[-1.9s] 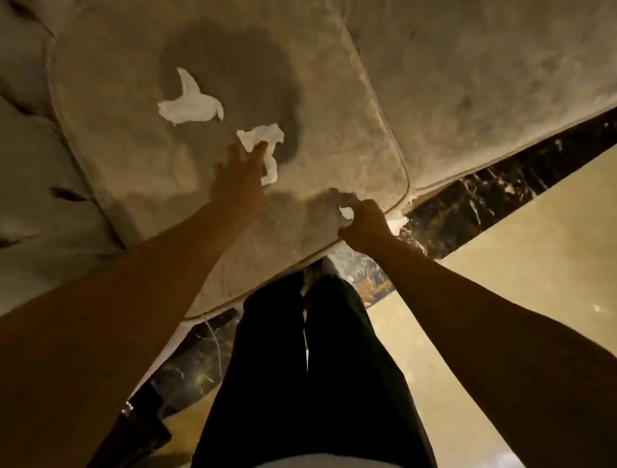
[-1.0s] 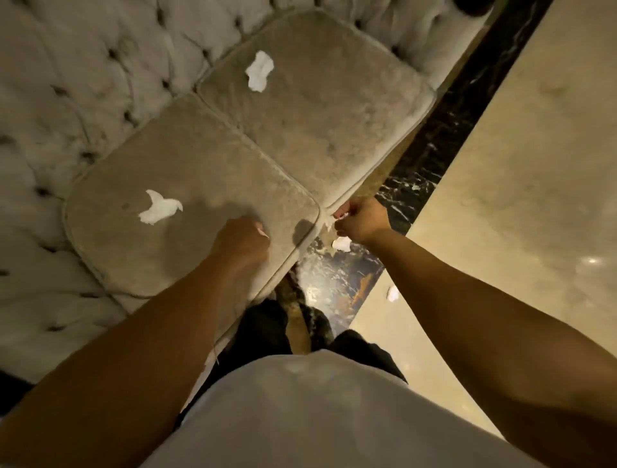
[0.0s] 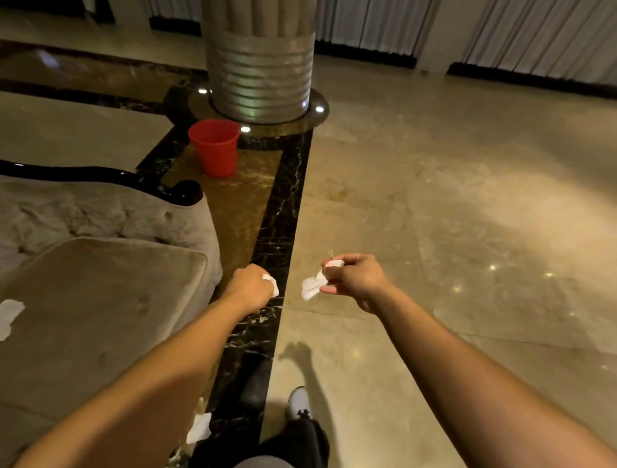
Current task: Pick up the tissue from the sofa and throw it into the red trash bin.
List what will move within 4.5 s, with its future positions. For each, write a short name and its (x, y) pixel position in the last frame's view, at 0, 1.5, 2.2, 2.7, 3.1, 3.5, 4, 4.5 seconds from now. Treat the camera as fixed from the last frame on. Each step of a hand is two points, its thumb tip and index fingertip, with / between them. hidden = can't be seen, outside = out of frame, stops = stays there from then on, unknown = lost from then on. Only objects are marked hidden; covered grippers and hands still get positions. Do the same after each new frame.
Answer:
crumpled white tissue: (271, 285) (250, 94) (208, 72) (206, 76) hidden hidden hidden hidden
crumpled white tissue: (316, 282) (274, 137) (220, 133) (214, 149) stops
left hand: (266, 286)/(271, 287) (250, 95)/(248, 100) (208, 73)/(203, 77) (199, 75)/(196, 81) (208, 93)/(202, 102) (242, 132)/(242, 140) (194, 174)/(192, 185) (107, 257)/(98, 269)
right hand: (326, 274)/(324, 270) (272, 72)/(271, 71) (214, 63)/(213, 66) (194, 58)/(197, 64) (194, 81)/(195, 86) (214, 119)/(202, 127) (145, 168)/(134, 179) (66, 240)/(56, 245)

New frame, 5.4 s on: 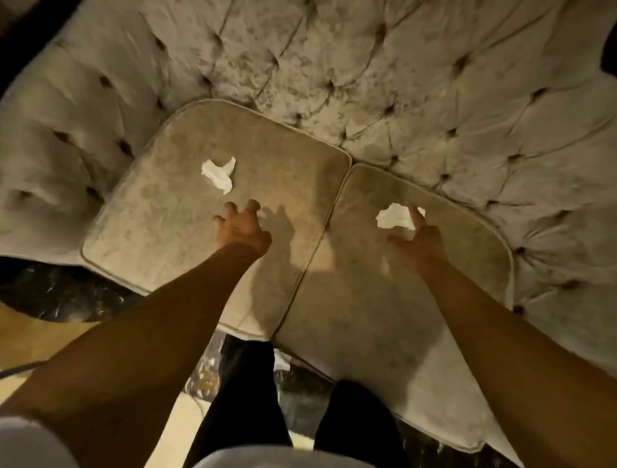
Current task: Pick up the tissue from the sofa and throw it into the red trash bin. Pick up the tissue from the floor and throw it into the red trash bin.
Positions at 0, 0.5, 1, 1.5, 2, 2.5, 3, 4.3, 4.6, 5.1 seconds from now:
pointed white tissue: (219, 175) (219, 175) (252, 182) (539, 381) outside outside hidden hidden hidden hidden
flat white tissue: (398, 217) (398, 217) (389, 224) (579, 414) outside outside outside outside outside hidden

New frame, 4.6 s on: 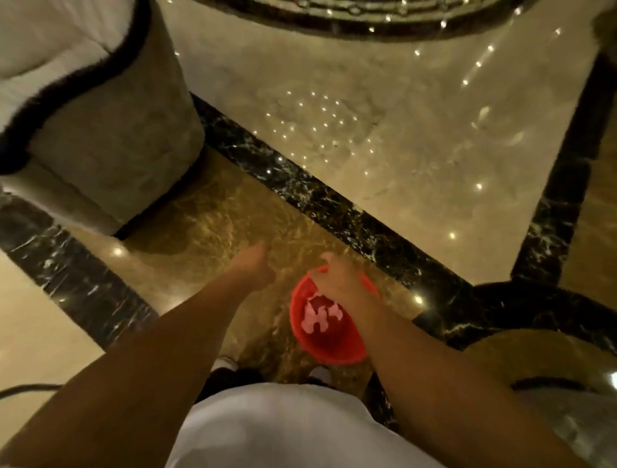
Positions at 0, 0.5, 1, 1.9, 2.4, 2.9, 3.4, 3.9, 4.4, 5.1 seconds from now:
wrinkled white tissue: (15, 185) (15, 185) (15, 185) (15, 185) (15, 185) (15, 185) outside outside outside outside
twisted white tissue: hidden hidden (40, 183) (40, 183) (40, 183) (40, 178) outside outside outside outside
left hand: (270, 274)/(268, 249) outside outside outside outside (19, 199)/(28, 192) outside outside outside outside
right hand: (310, 270)/(319, 260) (43, 245)/(64, 219) outside outside outside (39, 188)/(43, 183) outside outside outside outside

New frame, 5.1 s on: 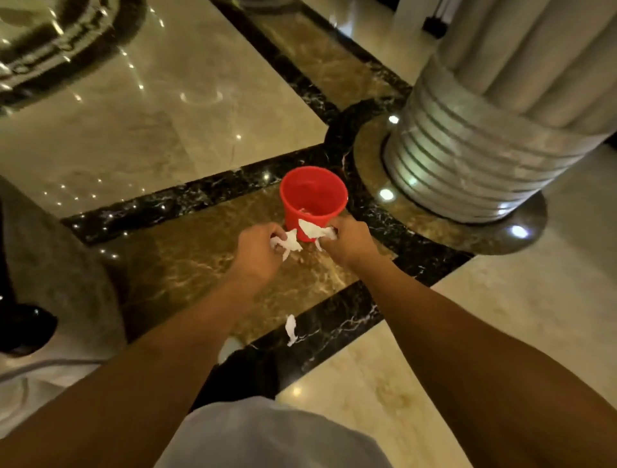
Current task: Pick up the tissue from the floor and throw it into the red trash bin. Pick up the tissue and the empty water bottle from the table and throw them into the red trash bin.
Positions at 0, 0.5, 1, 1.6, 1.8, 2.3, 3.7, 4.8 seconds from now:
wrinkled white tissue: (287, 243) (305, 154) (315, 153) hidden hidden hidden hidden hidden
twisted white tissue: (315, 231) (342, 160) (327, 149) hidden hidden hidden hidden hidden
left hand: (277, 248)/(283, 242) (300, 158)/(302, 156) (311, 156)/(312, 153) (306, 234)/(298, 235) (303, 270)/(296, 273) (304, 329)/(291, 335) (323, 195)/(314, 196) (322, 362)/(284, 418)
right hand: (322, 240)/(324, 240) (345, 162)/(348, 165) (329, 150)/(330, 152) (313, 214)/(314, 216) (305, 251)/(303, 251) (304, 325)/(290, 327) (321, 187)/(315, 185) (325, 311)/(277, 295)

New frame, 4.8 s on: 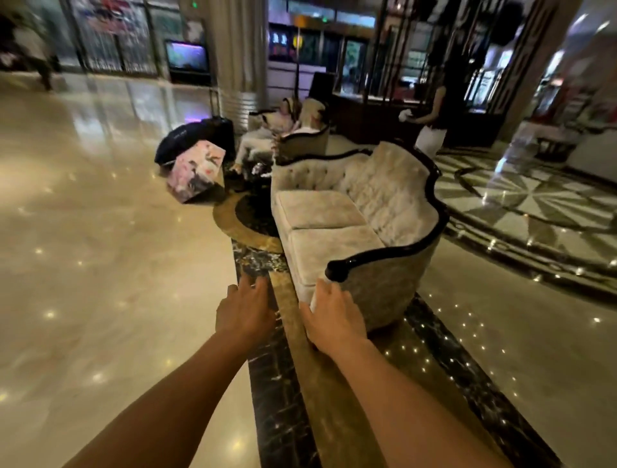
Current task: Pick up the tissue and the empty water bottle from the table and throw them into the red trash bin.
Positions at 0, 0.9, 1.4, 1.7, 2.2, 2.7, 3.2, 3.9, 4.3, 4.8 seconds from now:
crumpled white tissue: hidden (269, 175) (269, 175) (269, 175) (269, 175) (269, 175) (269, 175) (269, 175) (262, 176) (263, 150)
empty plastic water bottle: hidden (258, 170) (258, 170) (258, 170) (258, 170) (258, 170) (258, 170) (258, 170) (260, 170) (256, 148)
left hand: (279, 306)/(265, 279) (257, 186)/(252, 180) (231, 174)/(227, 172) (229, 159)/(225, 158) (225, 140)/(222, 138) (237, 132)/(236, 131) (256, 146)/(255, 148) (260, 171)/(263, 168) (259, 172)/(263, 168) (254, 150)/(259, 146)
right hand: (302, 298)/(315, 282) (279, 182)/(287, 182) (251, 163)/(257, 164) (248, 155)/(253, 156) (239, 135)/(243, 136) (249, 131)/(254, 131) (265, 147)/(270, 150) (263, 173)/(270, 174) (263, 174)/(263, 175) (262, 148)/(265, 148)

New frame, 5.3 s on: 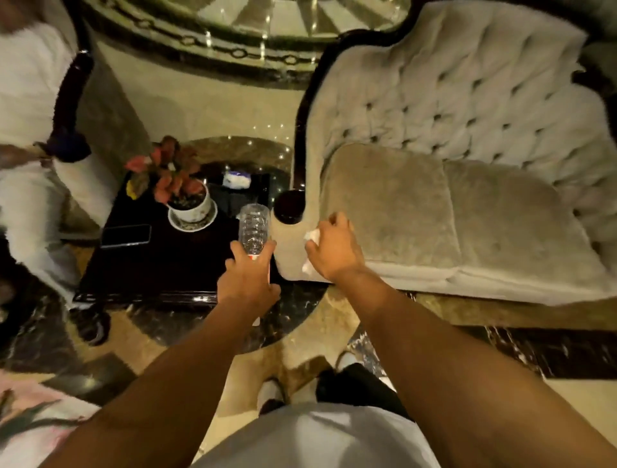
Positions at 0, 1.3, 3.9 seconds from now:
crumpled white tissue: (311, 243) outside outside
empty plastic water bottle: (254, 246) outside outside
left hand: (278, 287)/(270, 240) outside outside
right hand: (309, 235)/(320, 222) outside outside

